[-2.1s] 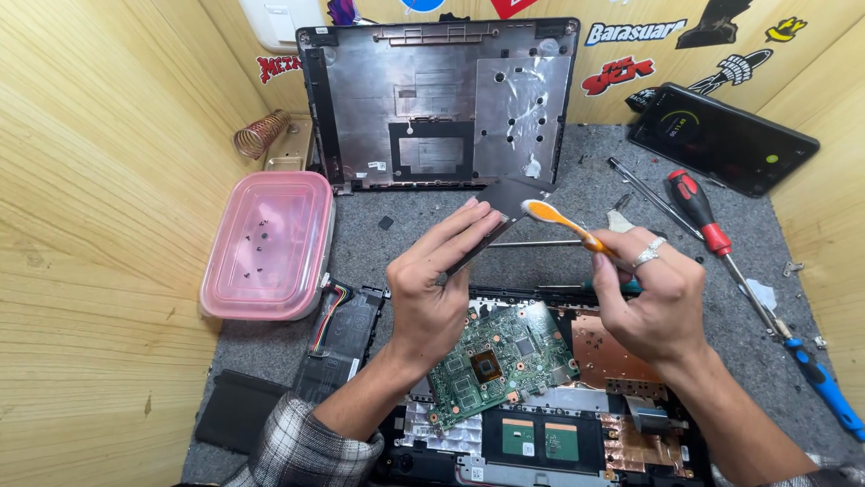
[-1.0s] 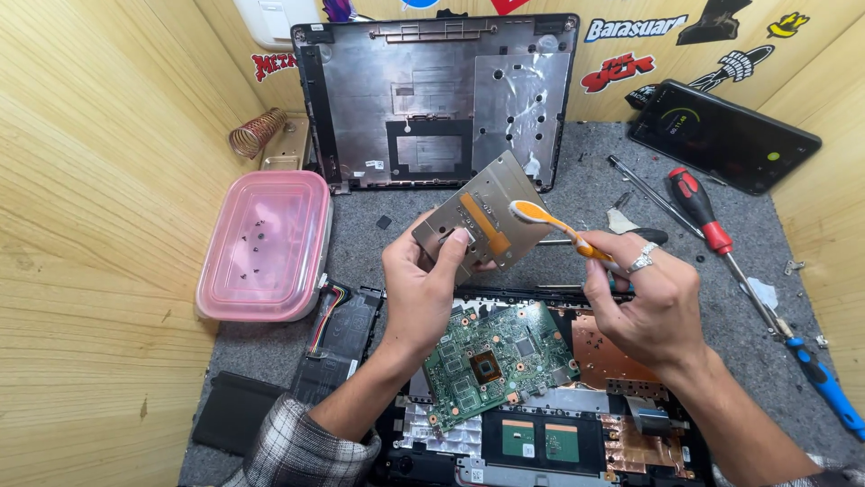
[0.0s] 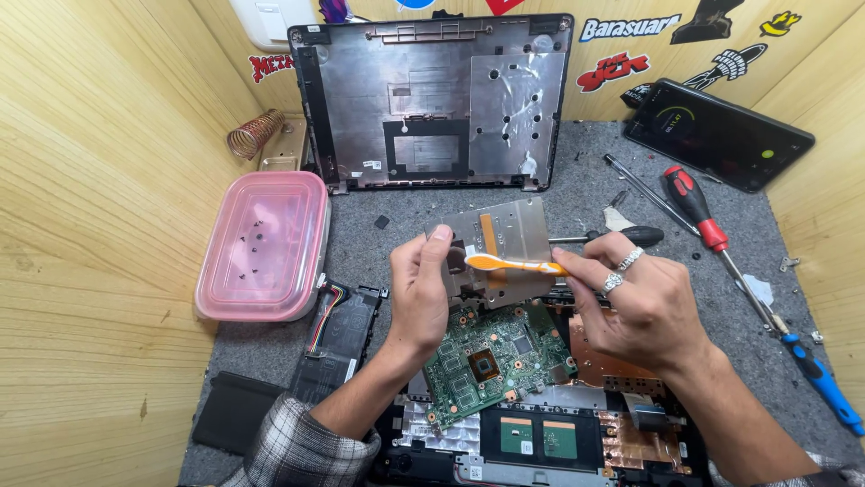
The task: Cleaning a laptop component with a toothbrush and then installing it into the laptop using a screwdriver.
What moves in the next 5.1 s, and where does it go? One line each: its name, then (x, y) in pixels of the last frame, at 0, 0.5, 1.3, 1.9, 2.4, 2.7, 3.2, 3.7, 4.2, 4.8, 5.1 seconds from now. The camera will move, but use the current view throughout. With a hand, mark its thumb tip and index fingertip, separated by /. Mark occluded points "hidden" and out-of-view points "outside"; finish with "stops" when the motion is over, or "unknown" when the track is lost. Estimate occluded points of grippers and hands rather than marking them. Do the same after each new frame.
metal heatsink plate with orange tape: (497, 250) (501, 259) (500, 254) (499, 254) (476, 243) (463, 237) (455, 232) (454, 231) (463, 235) stops
orange and white toothbrush: (547, 268) (610, 208) (624, 215) (668, 200) stops
long black-handled screwdriver: (568, 239) (568, 239) (568, 239) (596, 192) (570, 231) (568, 231) (567, 247) stops
small teal screwdriver: (585, 285) (585, 285) (585, 285) (585, 285) (585, 285) (585, 285) (585, 285) (589, 286) (589, 282) (607, 249) (615, 234)
left hand: (439, 233)/(471, 257) (446, 232)/(474, 275) (441, 230)/(467, 261) (487, 247)/(497, 249) (460, 232)/(473, 235) (441, 225)/(456, 229) (431, 224)/(445, 236) (432, 224)/(447, 227) (440, 226)/(457, 224) (443, 228)/(459, 223) (445, 231)/(459, 230)
right hand: (575, 270)/(559, 262) (628, 227)/(624, 221) (636, 229)/(637, 220) (637, 215)/(631, 197) (593, 258)/(586, 238) (592, 253)/(584, 235) (679, 214)/(659, 203) (593, 286)/(586, 278) (589, 288)/(591, 280) (604, 256)/(603, 242) (602, 251)/(592, 216)

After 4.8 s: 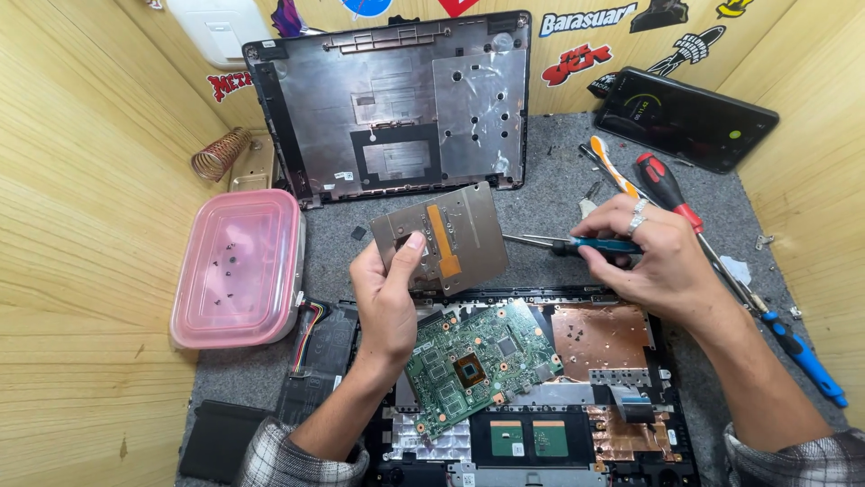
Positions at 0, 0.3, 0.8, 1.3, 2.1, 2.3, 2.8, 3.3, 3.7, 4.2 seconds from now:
metal heatsink plate with orange tape: (441, 241) (441, 242) (450, 248) (468, 262) (489, 279) stops
small teal screwdriver: (581, 242) (589, 226) (599, 232) (599, 227) (532, 280) stops
left hand: (414, 235)/(431, 228) (418, 238)/(433, 236) (428, 239)/(440, 250) (449, 247)/(460, 265) (485, 263)/(482, 293) (481, 260)/(483, 284) (472, 261)/(480, 266) (473, 262)/(481, 275) stops
right hand: (580, 249)/(578, 235) (578, 244)/(566, 210) (601, 212)/(600, 217) (593, 234)/(587, 201) (546, 288)/(502, 273) (545, 297)/(499, 273) stops

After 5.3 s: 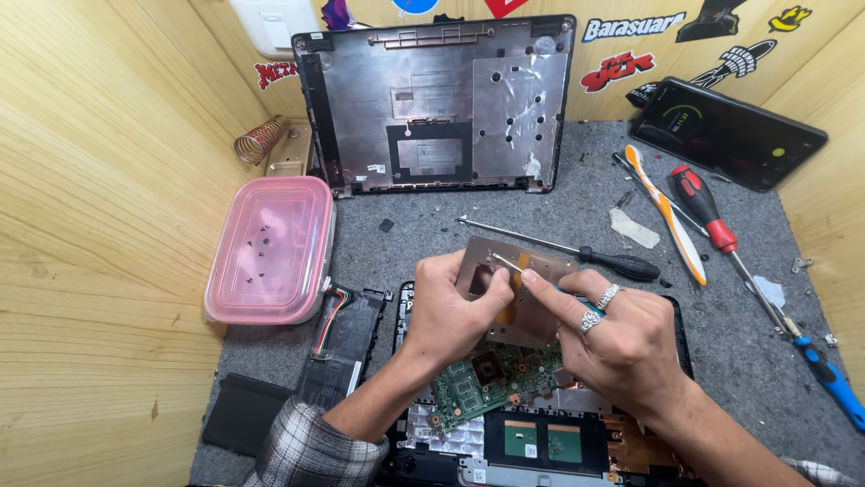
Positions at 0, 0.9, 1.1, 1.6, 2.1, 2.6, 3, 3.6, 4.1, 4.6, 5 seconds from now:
metal heatsink plate with orange tape: (516, 289) (521, 293) (520, 292) (508, 283) (519, 277) (529, 246) (537, 252) (531, 241) (534, 242) (527, 236) (530, 237)
left hand: (506, 271)/(487, 297) (512, 278)/(493, 301) (509, 277)/(496, 300) (495, 265)/(482, 293) (488, 260)/(486, 296) (509, 263)/(528, 252) (517, 270)/(533, 262) (509, 265)/(525, 265) (514, 267)/(532, 251) (504, 264)/(521, 253) (509, 266)/(526, 259)
right hand: (579, 305)/(529, 278) (574, 300)/(527, 275) (575, 304)/(527, 277) (575, 302)/(527, 278) (565, 285)/(531, 268) (570, 281)/(538, 263) (573, 280)/(542, 260) (584, 287)/(539, 265) (578, 285)/(541, 266) (583, 291)/(540, 270) (580, 293)/(539, 268)

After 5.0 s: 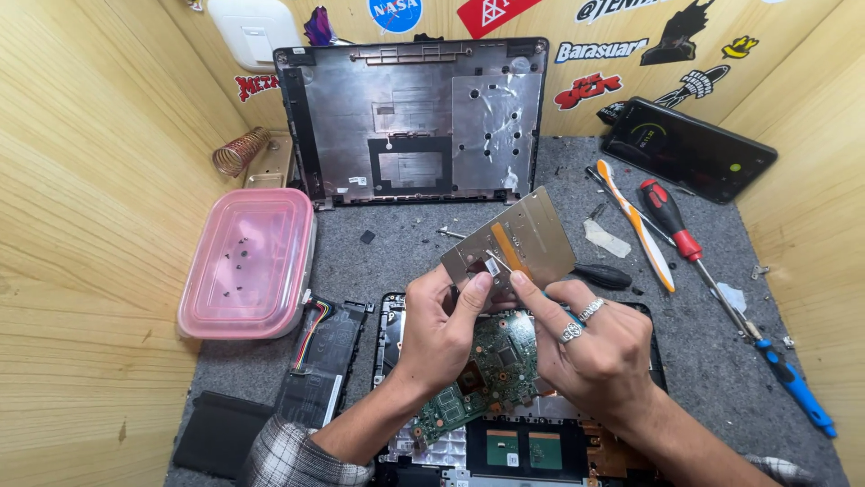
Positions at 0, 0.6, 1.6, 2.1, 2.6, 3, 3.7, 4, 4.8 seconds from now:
metal heatsink plate with orange tape: (508, 248) (509, 249) (501, 249) (492, 243) (484, 235) (488, 238) (495, 249) stops
left hand: (488, 276)/(505, 269) (488, 277)/(506, 263) (481, 275)/(495, 267) (467, 261)/(484, 248) (468, 262)/(483, 259) (472, 266)/(481, 258) (479, 275)/(488, 271) (475, 272)/(481, 269) (482, 273)/(487, 258)
right hand: (557, 302)/(517, 278) (551, 301)/(519, 279) (559, 306)/(514, 283) (545, 303)/(530, 276) (541, 311)/(514, 290) stops

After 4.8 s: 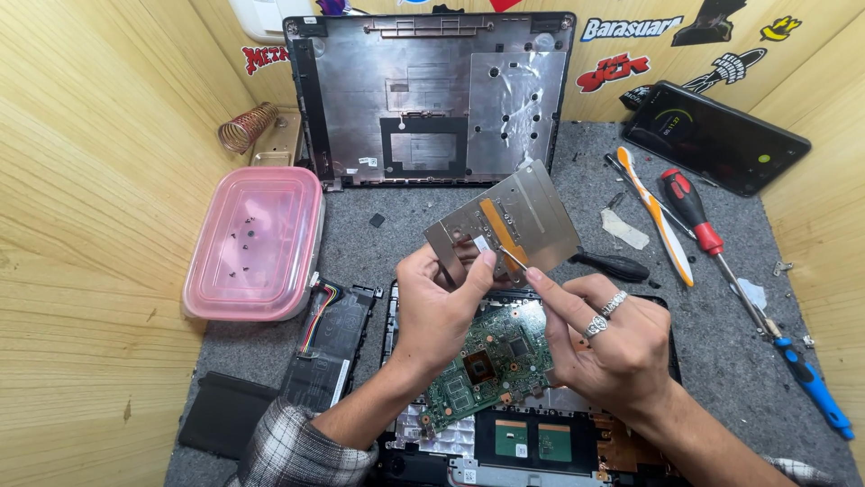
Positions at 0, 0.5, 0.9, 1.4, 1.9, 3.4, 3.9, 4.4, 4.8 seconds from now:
metal heatsink plate with orange tape: (503, 227) (503, 228) (503, 227) (502, 222) (497, 225) (504, 238) stops
small teal screwdriver: (554, 292) (557, 287) (559, 280) (556, 281) (540, 281) (573, 273) (566, 277) (570, 278) (573, 273)
left hand: (494, 253)/(498, 239) (492, 253)/(499, 240) (493, 255)/(499, 245) (486, 251)/(495, 236) (488, 249)/(489, 240) (508, 263)/(494, 261) stops

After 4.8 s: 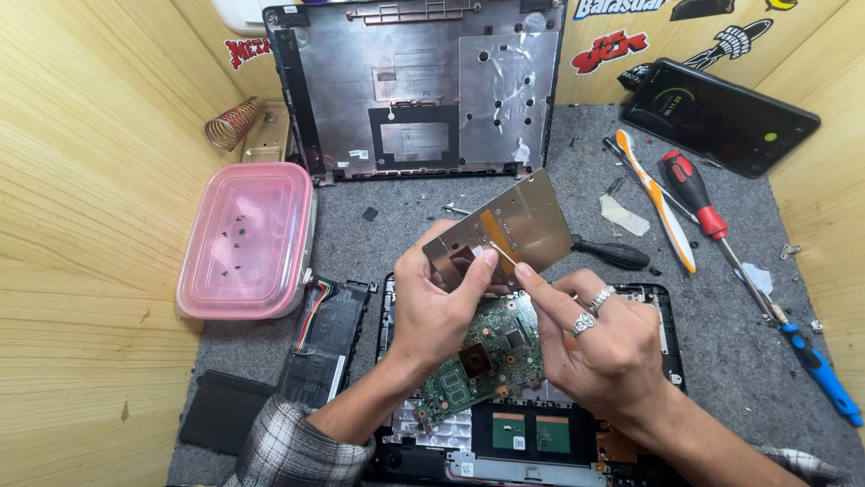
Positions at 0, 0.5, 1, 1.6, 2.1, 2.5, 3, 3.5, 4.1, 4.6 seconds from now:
metal heatsink plate with orange tape: (497, 235) (510, 245) (511, 251) (508, 257) (450, 215) (459, 214) (466, 230) (477, 231) (486, 234) (495, 240)
orange and white toothbrush: (655, 198) (655, 198) (655, 198) (655, 198) (655, 198) (655, 198) (717, 173) (575, 211) (550, 239) (620, 196)
small teal screwdriver: (543, 288) (559, 298) (565, 288) hidden (702, 202) (689, 216) (636, 215) stops
left hand: (496, 253)/(489, 253) (505, 261)/(503, 251) (507, 265)/(503, 256) (503, 267)/(496, 254) (449, 226)/(445, 218) (455, 221)/(440, 206) (450, 224)/(447, 202) (462, 231)/(454, 197) (472, 236)/(470, 204) (477, 242)/(478, 213)
right hand: (543, 293)/(523, 267) (546, 289)/(529, 261) (548, 290)/(529, 261) (651, 203)/(643, 173) (637, 217)/(631, 195) (633, 231)/(625, 202) (722, 199)/(709, 158) (585, 231)/(571, 204) (566, 253)/(550, 228) (623, 217)/(621, 191)

